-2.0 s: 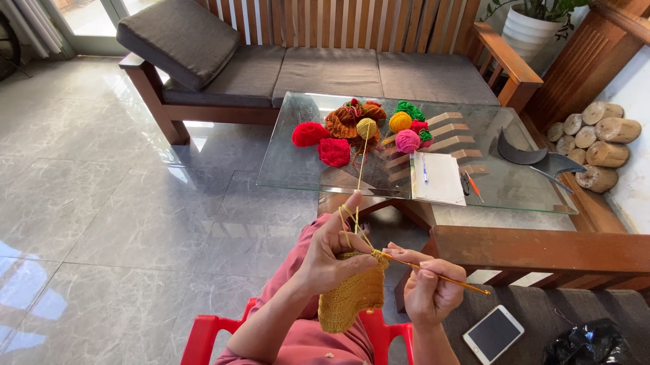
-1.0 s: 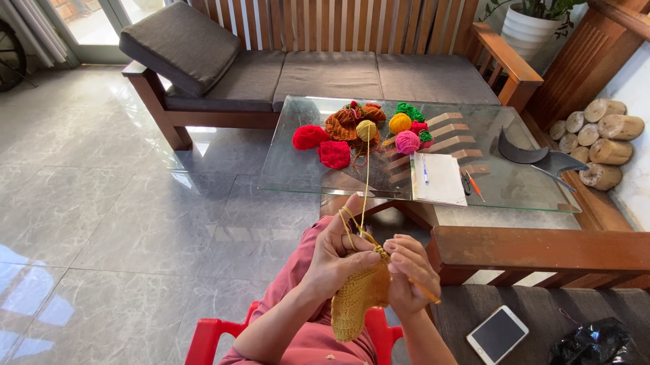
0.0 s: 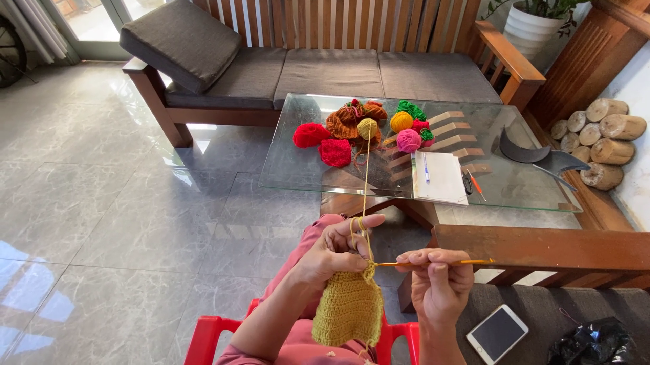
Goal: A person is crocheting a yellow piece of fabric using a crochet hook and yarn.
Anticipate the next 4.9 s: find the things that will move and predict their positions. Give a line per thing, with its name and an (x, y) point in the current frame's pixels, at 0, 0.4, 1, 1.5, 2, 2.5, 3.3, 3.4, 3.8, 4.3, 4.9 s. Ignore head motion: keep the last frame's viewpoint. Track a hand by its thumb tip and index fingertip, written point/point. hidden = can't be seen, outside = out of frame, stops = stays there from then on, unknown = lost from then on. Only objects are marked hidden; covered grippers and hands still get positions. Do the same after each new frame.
orange-gold crochet hook: (431, 264) (418, 256) (415, 250) (424, 256) (422, 258) (413, 278) (428, 274) (431, 263) (416, 254) (423, 255) (433, 255)
yellow crocheted fabric piece: (348, 306) (367, 281) (372, 274) (361, 288) (340, 289) (348, 279) (351, 289) (351, 288) (363, 288) (372, 284) (403, 289)
left hand: (367, 265)/(382, 219) (383, 252)/(369, 202) (370, 250)/(358, 194) (382, 261)/(373, 206) (372, 266)/(375, 217) (367, 250)/(374, 231) (375, 258)/(377, 223) (375, 257)/(378, 228) (370, 256)/(379, 237) (353, 240)/(367, 240) (352, 242)/(375, 240)
right hand: (436, 262)/(431, 260) (418, 256)/(417, 252) (426, 255)/(427, 251) (427, 256)/(426, 256) (425, 257)/(421, 254) (405, 273)/(401, 269) (426, 270)/(429, 271) (431, 260)/(431, 262) (417, 255)/(416, 253) (425, 256)/(423, 254) (435, 255)/(435, 255)

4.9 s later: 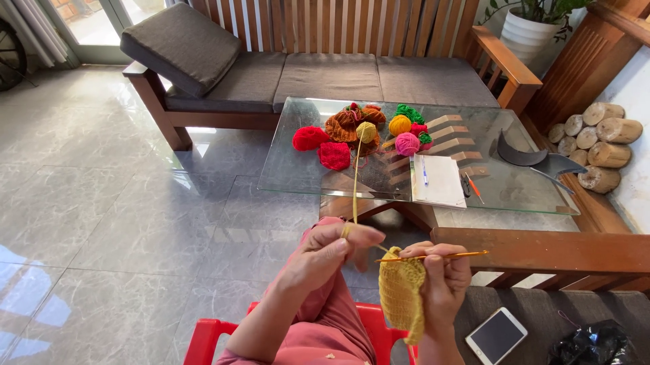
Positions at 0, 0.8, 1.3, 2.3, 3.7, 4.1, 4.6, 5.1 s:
orange-gold crochet hook: (431, 257) (397, 266) (408, 273) (437, 262) (430, 267) (421, 258) (398, 251) (432, 247)
yellow crocheted fabric piece: (401, 291) (364, 281) (369, 281) (365, 293) (349, 291) (338, 298) (364, 292) (400, 292)
left hand: (350, 243)/(373, 242) (378, 252)/(339, 192) (386, 253)/(344, 198) (381, 263)/(375, 210) (371, 263)/(372, 211) (362, 277)/(385, 237) (391, 259)/(374, 204) (368, 246)/(364, 246)
right hand: (432, 257)/(432, 256) (385, 265)/(386, 263) (395, 263)/(397, 260) (440, 261)/(440, 260) (429, 265)/(436, 266) (430, 256)/(430, 254) (401, 252)/(402, 251) (440, 243)/(439, 240)

